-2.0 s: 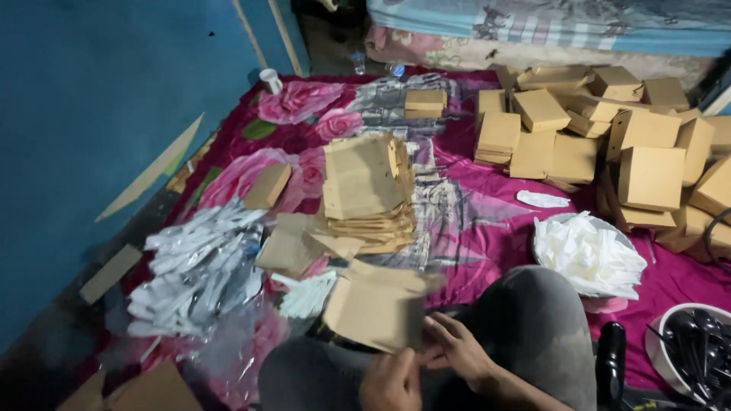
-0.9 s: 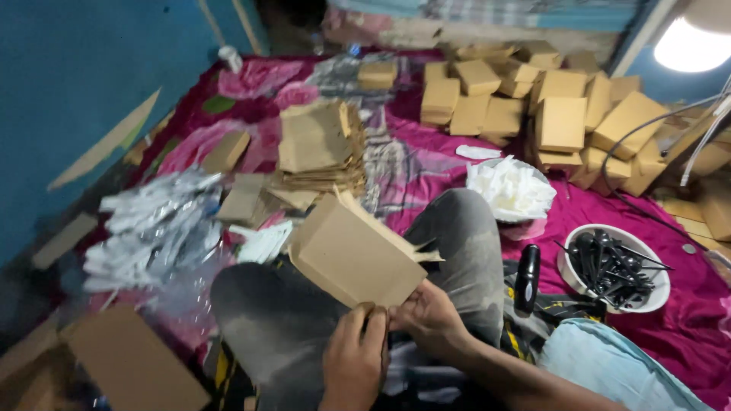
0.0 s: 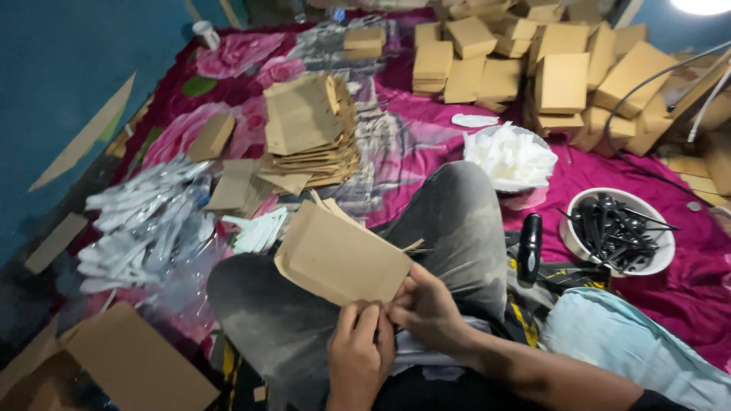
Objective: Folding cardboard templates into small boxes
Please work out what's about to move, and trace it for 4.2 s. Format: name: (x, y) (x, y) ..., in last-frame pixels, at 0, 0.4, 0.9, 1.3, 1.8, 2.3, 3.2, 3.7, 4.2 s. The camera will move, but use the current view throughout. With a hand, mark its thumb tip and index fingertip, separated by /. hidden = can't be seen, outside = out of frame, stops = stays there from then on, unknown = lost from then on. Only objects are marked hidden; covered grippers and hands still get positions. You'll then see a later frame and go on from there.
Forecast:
brown cardboard box template: (343, 256) (348, 261) (336, 266) (349, 281) (342, 262) (381, 283) (349, 264) (350, 262) (347, 268)
left hand: (382, 314)/(382, 307) (370, 308)/(372, 301) (372, 324)/(373, 313) (357, 365)/(335, 348) (326, 279)/(311, 266) (369, 265)/(367, 255) (366, 288)/(362, 275) (363, 292)/(365, 279) (369, 293)/(367, 289)
right hand: (386, 310)/(382, 280) (386, 312)/(381, 279) (391, 299)/(398, 305) (400, 229)/(386, 169) (399, 256)/(397, 237) (394, 270)/(390, 261) (386, 277)/(388, 278) (386, 282)/(389, 283) (385, 285)/(388, 283)

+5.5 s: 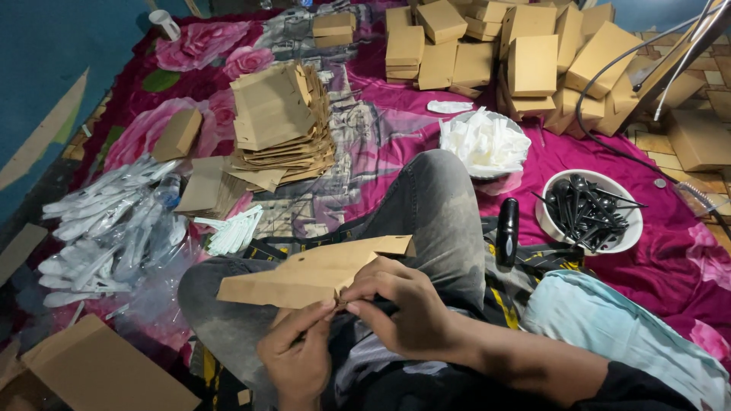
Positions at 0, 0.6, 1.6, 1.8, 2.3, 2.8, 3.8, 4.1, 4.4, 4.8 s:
brown cardboard box template: (318, 274) (318, 277) (110, 149) (177, 190) (282, 306) (249, 324) (255, 350) stops
left hand: (327, 312)/(327, 303) (328, 306)/(290, 305) (243, 272)/(261, 256) (354, 283)/(364, 272) (380, 347)/(373, 332) (320, 265)/(322, 251) (340, 295)/(348, 294) (345, 294)/(350, 290) stops
right hand: (350, 301)/(345, 298) (347, 301)/(348, 298) (387, 249)/(392, 224) (418, 238)/(377, 210) (371, 268)/(356, 236) (370, 262)/(363, 248) (373, 292)/(365, 289) (374, 294)/(368, 291) (373, 296)/(367, 289) (369, 292)/(365, 290)

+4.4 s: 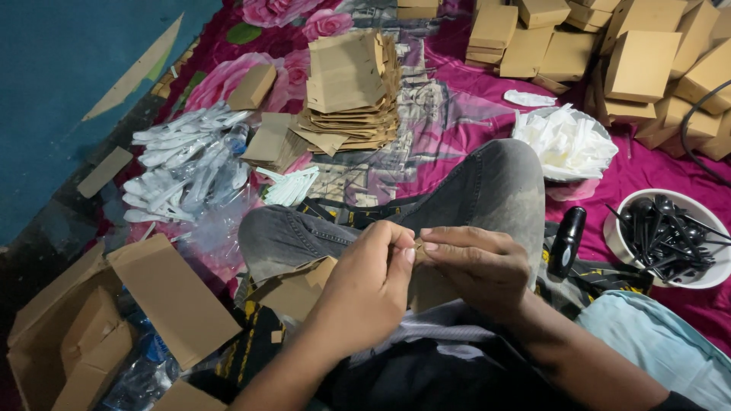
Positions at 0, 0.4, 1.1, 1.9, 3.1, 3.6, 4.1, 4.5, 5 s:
brown cardboard box template: (311, 285) (312, 286) (321, 275) (395, 237) (353, 250) (367, 192) (368, 193) (378, 214) (366, 230)
left hand: (406, 250)/(408, 248) (410, 254)/(410, 251) (417, 242)/(418, 234) (337, 238)/(306, 196) (354, 243)/(351, 227) (441, 206)/(442, 196) (435, 215)/(450, 196) (404, 243)/(397, 228) (405, 250)/(400, 238)
right hand: (432, 263)/(429, 254) (429, 258)/(427, 254) (427, 257)/(430, 229) (487, 215)/(484, 217) (444, 311)/(410, 277) (433, 223)/(436, 198) (445, 201)/(434, 189) (438, 211)/(429, 211) (420, 236)/(421, 230)

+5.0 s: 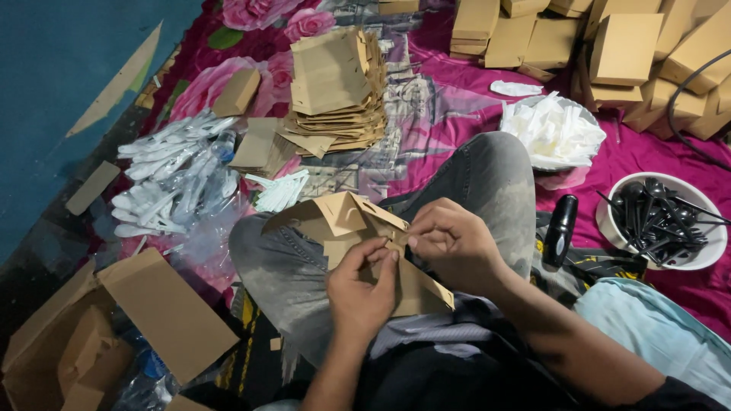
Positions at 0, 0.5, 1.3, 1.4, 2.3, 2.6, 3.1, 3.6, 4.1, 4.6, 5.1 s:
brown cardboard box template: (354, 234) (355, 239) (353, 275) (354, 275) (355, 259) (352, 257) (357, 261) (351, 272) (351, 270) (348, 230) (352, 242)
left hand: (395, 253)/(389, 241) (394, 254)/(395, 251) (390, 255)/(383, 239) (391, 256)/(383, 238) (389, 257)/(382, 240) (388, 260)/(389, 262) (385, 264)/(387, 257) (397, 264)/(389, 257) (384, 249)/(393, 254) (375, 246)/(371, 239) (381, 245)/(379, 244)
right hand: (409, 238)/(409, 231) (407, 245)/(414, 242) (404, 258)/(403, 251) (403, 259)/(405, 251) (408, 244)/(409, 243) (406, 248)/(407, 240) (403, 244)/(408, 246) (402, 251)/(405, 244) (399, 274)/(400, 222) (404, 258)/(396, 250) (406, 251)/(400, 250)

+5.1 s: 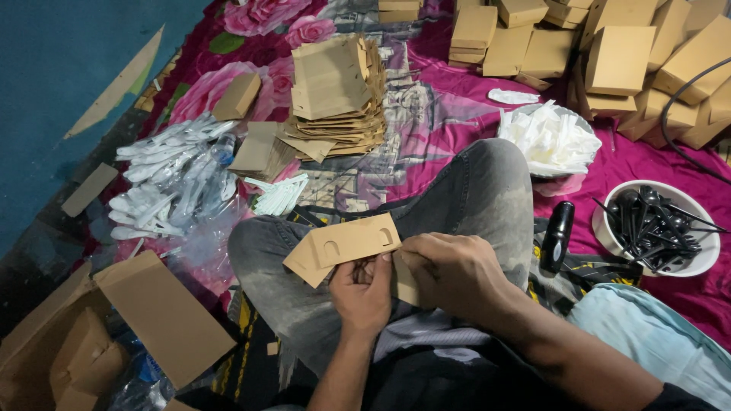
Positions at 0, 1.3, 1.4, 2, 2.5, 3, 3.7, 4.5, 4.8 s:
brown cardboard box template: (352, 247) (354, 261) (352, 261) (346, 240) (361, 224) (362, 217) (357, 226) stops
left hand: (381, 250)/(379, 249) (384, 255)/(367, 241) (376, 254)/(366, 247) (375, 262)/(363, 247) (378, 249)/(378, 243) (389, 261)/(392, 227) (396, 277)/(396, 236) (389, 230)/(388, 217) (391, 236)/(392, 226)
right hand: (406, 255)/(400, 254) (405, 258)/(400, 252) (403, 256)/(396, 252) (399, 276)/(385, 266) (397, 256)/(406, 219) (396, 256)/(412, 203) (403, 234)/(417, 225) (403, 234)/(414, 230) (401, 237)/(415, 236)

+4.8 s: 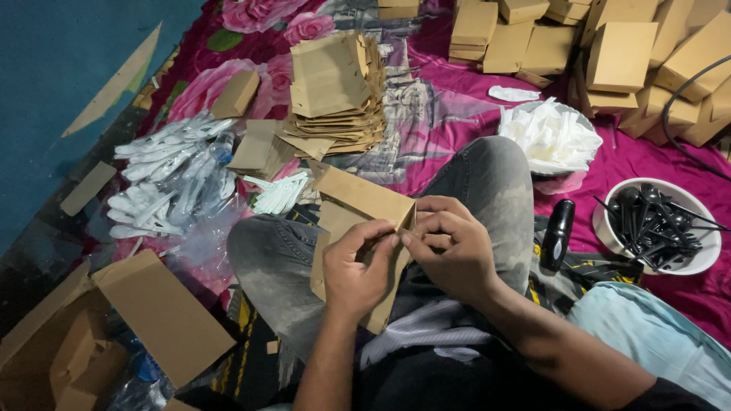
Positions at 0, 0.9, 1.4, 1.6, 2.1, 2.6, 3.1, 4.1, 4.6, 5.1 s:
brown cardboard box template: (356, 223) (355, 222) (355, 220) (340, 187) (358, 234) (323, 239) (317, 278) (302, 306) stops
left hand: (393, 235)/(393, 225) (393, 239)/(382, 221) (442, 256)/(442, 229) (432, 258)/(437, 236) (421, 303)/(419, 294) (385, 251)/(376, 234) (380, 278)/(375, 287) (371, 286)/(376, 293) (369, 284)/(376, 290) (386, 302)/(382, 298)
right hand: (402, 235)/(417, 235) (405, 242)/(421, 228) (438, 226)/(439, 193) (427, 236)/(439, 178) (417, 231)/(415, 206) (392, 277)/(415, 240) (388, 246)/(382, 241) (372, 289)/(367, 261) (358, 291)/(377, 270) (358, 302)/(380, 275)

